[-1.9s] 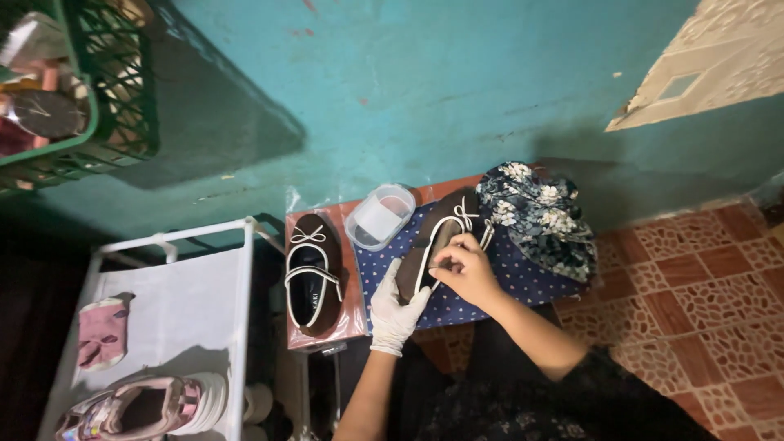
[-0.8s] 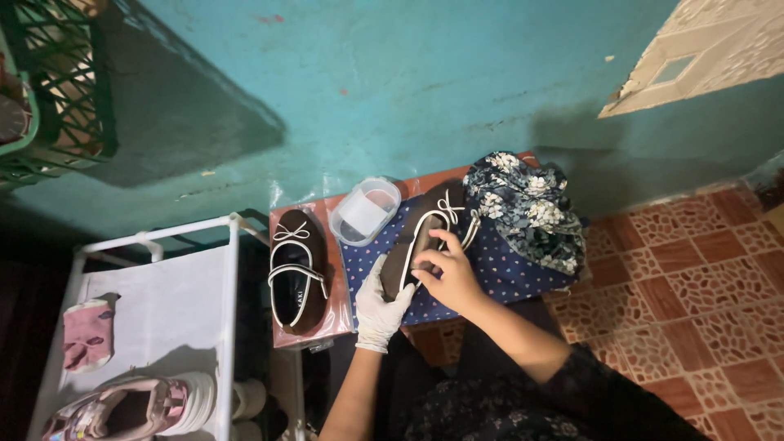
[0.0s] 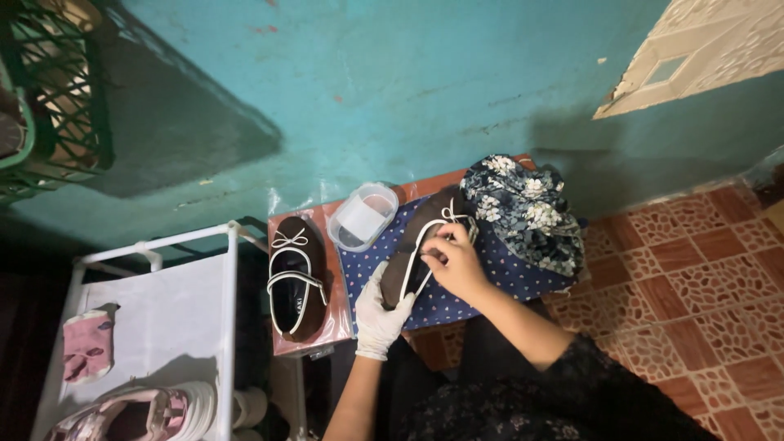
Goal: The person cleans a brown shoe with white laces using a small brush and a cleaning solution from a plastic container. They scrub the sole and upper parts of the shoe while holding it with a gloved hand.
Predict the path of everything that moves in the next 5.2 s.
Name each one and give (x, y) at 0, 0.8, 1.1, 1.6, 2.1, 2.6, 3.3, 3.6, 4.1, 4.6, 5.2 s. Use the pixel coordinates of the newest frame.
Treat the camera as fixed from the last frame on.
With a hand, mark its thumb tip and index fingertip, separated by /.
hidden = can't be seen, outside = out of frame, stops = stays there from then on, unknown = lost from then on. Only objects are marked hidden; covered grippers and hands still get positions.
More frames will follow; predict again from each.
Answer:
left hand: (417, 297)/(386, 266) (403, 291)/(386, 268) (405, 293)/(387, 267) (405, 295)/(386, 268) (406, 295)/(388, 269) (407, 294)/(390, 269) (406, 295)/(387, 270) (404, 293)/(384, 267) (400, 289)/(378, 264) (407, 293)/(383, 266) (406, 293)/(385, 266)
right hand: (424, 255)/(424, 247) (426, 270)/(411, 260) (434, 265)/(419, 248) (429, 269)/(414, 260) (431, 267)/(415, 258) (423, 279)/(406, 272) (423, 275)/(408, 267) (420, 281)/(405, 272) (438, 261)/(427, 246) (433, 272)/(432, 241) (424, 266)/(411, 261)

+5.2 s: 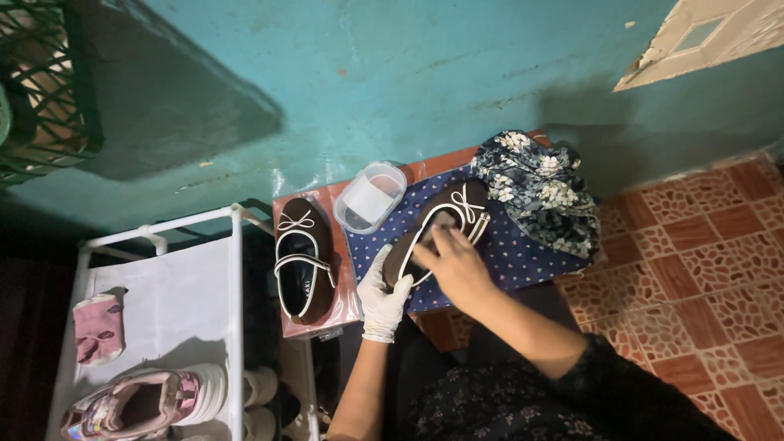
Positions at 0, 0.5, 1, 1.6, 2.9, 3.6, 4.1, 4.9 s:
small brown scrub brush: (440, 229) (433, 236) (432, 232) (432, 232) (441, 221) (435, 226) (433, 222) (521, 172)
left hand: (412, 277)/(389, 249) (410, 276)/(388, 249) (410, 275)/(387, 249) (412, 276)/(388, 250) (413, 273)/(391, 249) (414, 274)/(392, 251) (407, 271)/(385, 247) (381, 270)/(375, 245)
right hand: (429, 249)/(416, 245) (433, 247)/(421, 234) (417, 263)/(423, 237) (423, 260)/(436, 223) (431, 242)/(423, 228) (432, 246)/(414, 242) (435, 233)/(430, 212) (555, 164)/(550, 177)

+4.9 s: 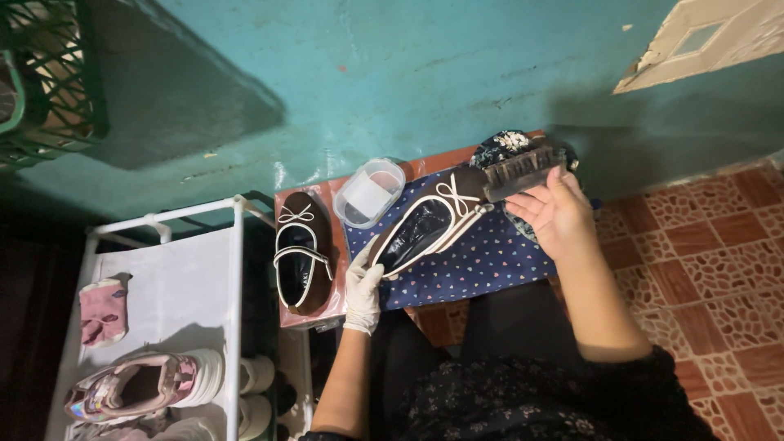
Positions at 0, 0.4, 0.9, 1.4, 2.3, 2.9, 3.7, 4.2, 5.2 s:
small brown scrub brush: (524, 173) (496, 187) (441, 232) (431, 246) (427, 246) stops
left hand: (381, 265)/(376, 241) (385, 264)/(376, 238) (400, 265)/(381, 237) (408, 273)/(382, 238) stops
right hand: (558, 166)/(553, 178) (512, 190)/(526, 178) (451, 219)/(471, 204) (425, 259)/(446, 223) (428, 255)/(432, 226) (434, 235)/(430, 222) (428, 234)/(433, 220) stops

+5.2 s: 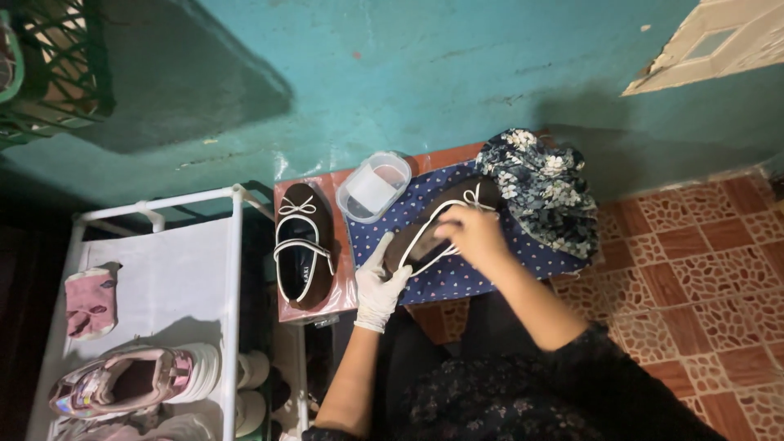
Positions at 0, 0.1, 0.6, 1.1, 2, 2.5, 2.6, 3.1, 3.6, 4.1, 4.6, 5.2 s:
small brown scrub brush: (428, 241) (425, 246) (431, 240) (422, 249) (421, 252) (472, 213) (473, 214) (436, 246) (443, 228) (456, 247) (474, 221) (451, 216)
left hand: (414, 272)/(390, 240) (414, 272)/(389, 240) (410, 272)/(388, 240) (411, 270)/(387, 238) (408, 268)/(385, 237) (408, 267)/(386, 236) (408, 267)/(387, 237) (411, 269)/(388, 236) (407, 264)/(383, 233) (435, 277)/(403, 235) (425, 263)/(407, 238) (431, 283)/(407, 241)
right hand: (430, 238)/(436, 225) (430, 238)/(436, 225) (432, 233)/(439, 223) (424, 238)/(428, 227) (426, 240)/(430, 236) (492, 214)/(495, 209) (496, 214)/(497, 206) (444, 241)/(450, 226) (448, 231)/(459, 229) (440, 252)/(453, 222) (471, 232)/(497, 203) (465, 213)/(451, 192)

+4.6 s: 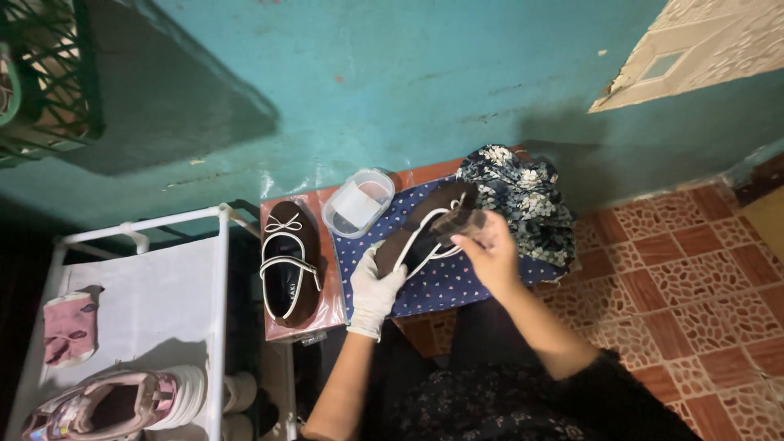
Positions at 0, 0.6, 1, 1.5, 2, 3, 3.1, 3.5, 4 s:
small brown scrub brush: (458, 224) (435, 220) (466, 184) (434, 215) (468, 185) (412, 243) (412, 242) (401, 249) (391, 265)
left hand: (412, 268)/(393, 244) (419, 287)/(394, 247) (418, 288)/(393, 247) (418, 288)/(395, 247) (416, 291)/(393, 248) (418, 286)/(392, 249) stops
right hand: (455, 235)/(479, 206) (449, 217)/(434, 197) (462, 196)/(453, 183) (449, 211)/(436, 201) (466, 196)/(459, 182) (422, 252)/(405, 247) (421, 253)/(403, 243) (414, 256)/(396, 245) (409, 268)/(388, 259)

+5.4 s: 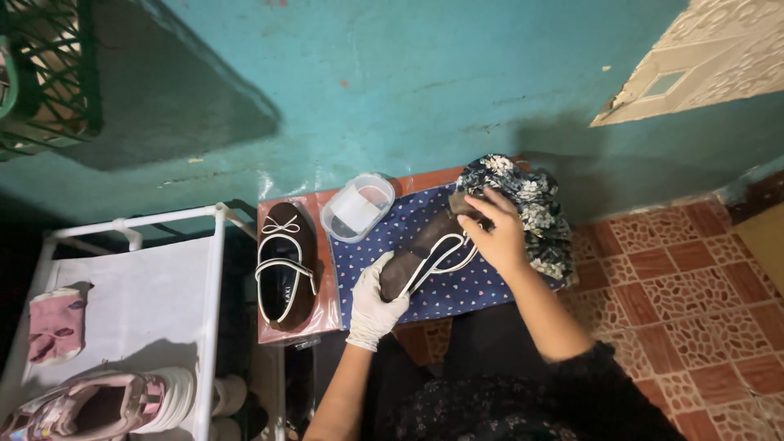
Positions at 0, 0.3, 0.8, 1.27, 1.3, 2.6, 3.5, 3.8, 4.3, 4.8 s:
small brown scrub brush: (467, 205) (480, 206) (449, 223) (464, 207) (474, 200) (479, 204) (481, 196) (482, 197) (451, 224) (477, 213)
left hand: (410, 296)/(390, 256) (409, 296)/(390, 257) (406, 296)/(388, 256) (409, 298)/(391, 258) (408, 297)/(390, 257) (409, 300)/(393, 268) stops
right hand: (462, 217)/(468, 198) (454, 212)/(474, 198) (435, 236)/(461, 208) (443, 217)/(474, 197) (445, 214)/(477, 194) (452, 216)/(494, 178) (455, 208)/(478, 186) (457, 207)/(479, 186) (438, 244)/(460, 212) (453, 237)/(484, 201)

